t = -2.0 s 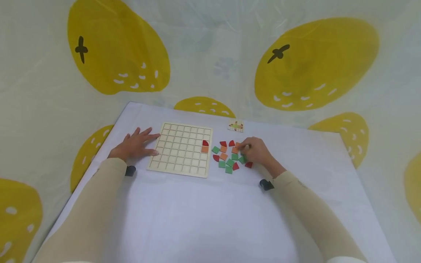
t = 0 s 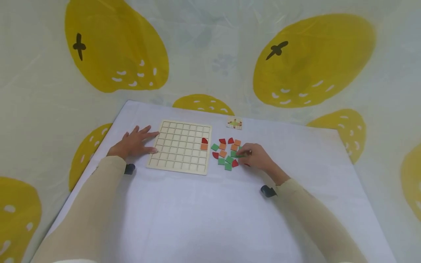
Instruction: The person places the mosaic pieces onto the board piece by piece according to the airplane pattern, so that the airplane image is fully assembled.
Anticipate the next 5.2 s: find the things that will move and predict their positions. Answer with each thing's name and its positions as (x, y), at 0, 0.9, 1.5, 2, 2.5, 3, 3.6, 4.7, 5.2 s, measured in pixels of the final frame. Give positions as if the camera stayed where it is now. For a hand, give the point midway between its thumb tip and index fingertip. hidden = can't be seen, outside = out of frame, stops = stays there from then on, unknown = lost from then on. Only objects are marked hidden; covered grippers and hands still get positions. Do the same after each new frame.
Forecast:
red quarter-circle tile: (215, 155) (215, 155) (215, 155) (214, 155) (214, 154) (214, 155) (211, 155) (207, 153) (206, 153)
right hand: (241, 157) (228, 150) (219, 156) (217, 156) (214, 156) (214, 156) (212, 156) (208, 155) (207, 155)

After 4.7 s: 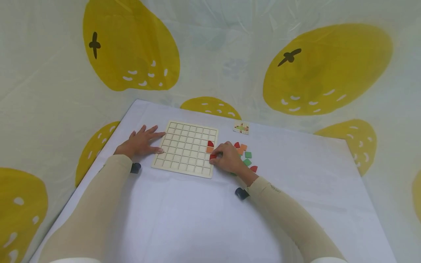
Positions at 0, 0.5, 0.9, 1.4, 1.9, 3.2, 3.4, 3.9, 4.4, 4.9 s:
right hand: (214, 158) (212, 158) (211, 157) (209, 156) (209, 156) (233, 155) (239, 155) (249, 154) (248, 153) (245, 152)

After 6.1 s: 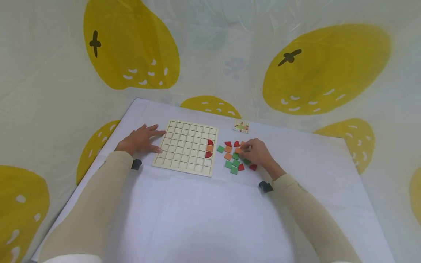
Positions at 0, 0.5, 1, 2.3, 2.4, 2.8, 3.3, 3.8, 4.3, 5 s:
orange square tile: (238, 150) (233, 151) (230, 152) (221, 154) (221, 154) (219, 154) (215, 155) (212, 155) (210, 155) (206, 154)
right hand: (244, 152) (239, 153) (235, 154) (226, 156) (225, 155) (223, 155) (220, 156) (217, 156) (215, 157) (210, 156)

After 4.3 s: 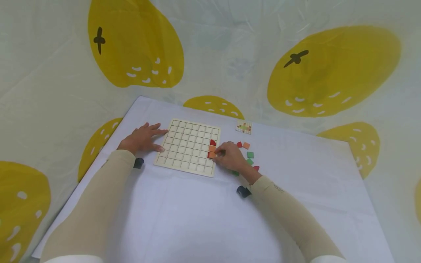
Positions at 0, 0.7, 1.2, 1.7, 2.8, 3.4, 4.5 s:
orange square tile: (212, 155) (209, 154) (206, 154) stops
right hand: (217, 157) (213, 156) (211, 156) (210, 156) (208, 155) (210, 154) (233, 153)

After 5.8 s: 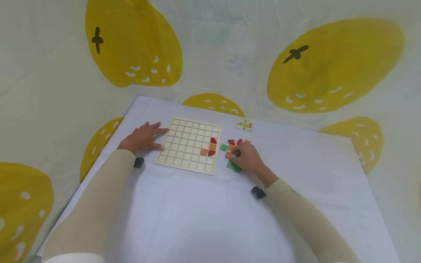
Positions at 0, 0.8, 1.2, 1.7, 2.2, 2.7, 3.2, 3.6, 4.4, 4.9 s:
orange square tile: (228, 155) (224, 154) (222, 153) (220, 152) (217, 151) (215, 150) (212, 149) (211, 147) (208, 147) (207, 146)
right hand: (233, 157) (230, 156) (228, 155) (225, 154) (223, 153) (220, 151) (218, 150) (216, 149) (214, 148) (212, 147)

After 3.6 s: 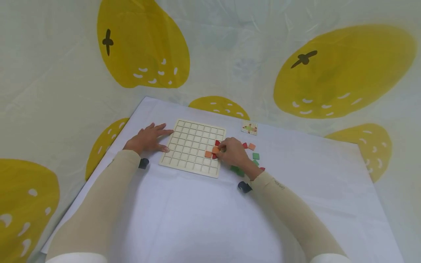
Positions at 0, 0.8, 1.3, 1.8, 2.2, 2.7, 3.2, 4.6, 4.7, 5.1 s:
right hand: (221, 152) (218, 151) (217, 150) (216, 149) (215, 149) (221, 148) (229, 148) (259, 160) (261, 162) (262, 165)

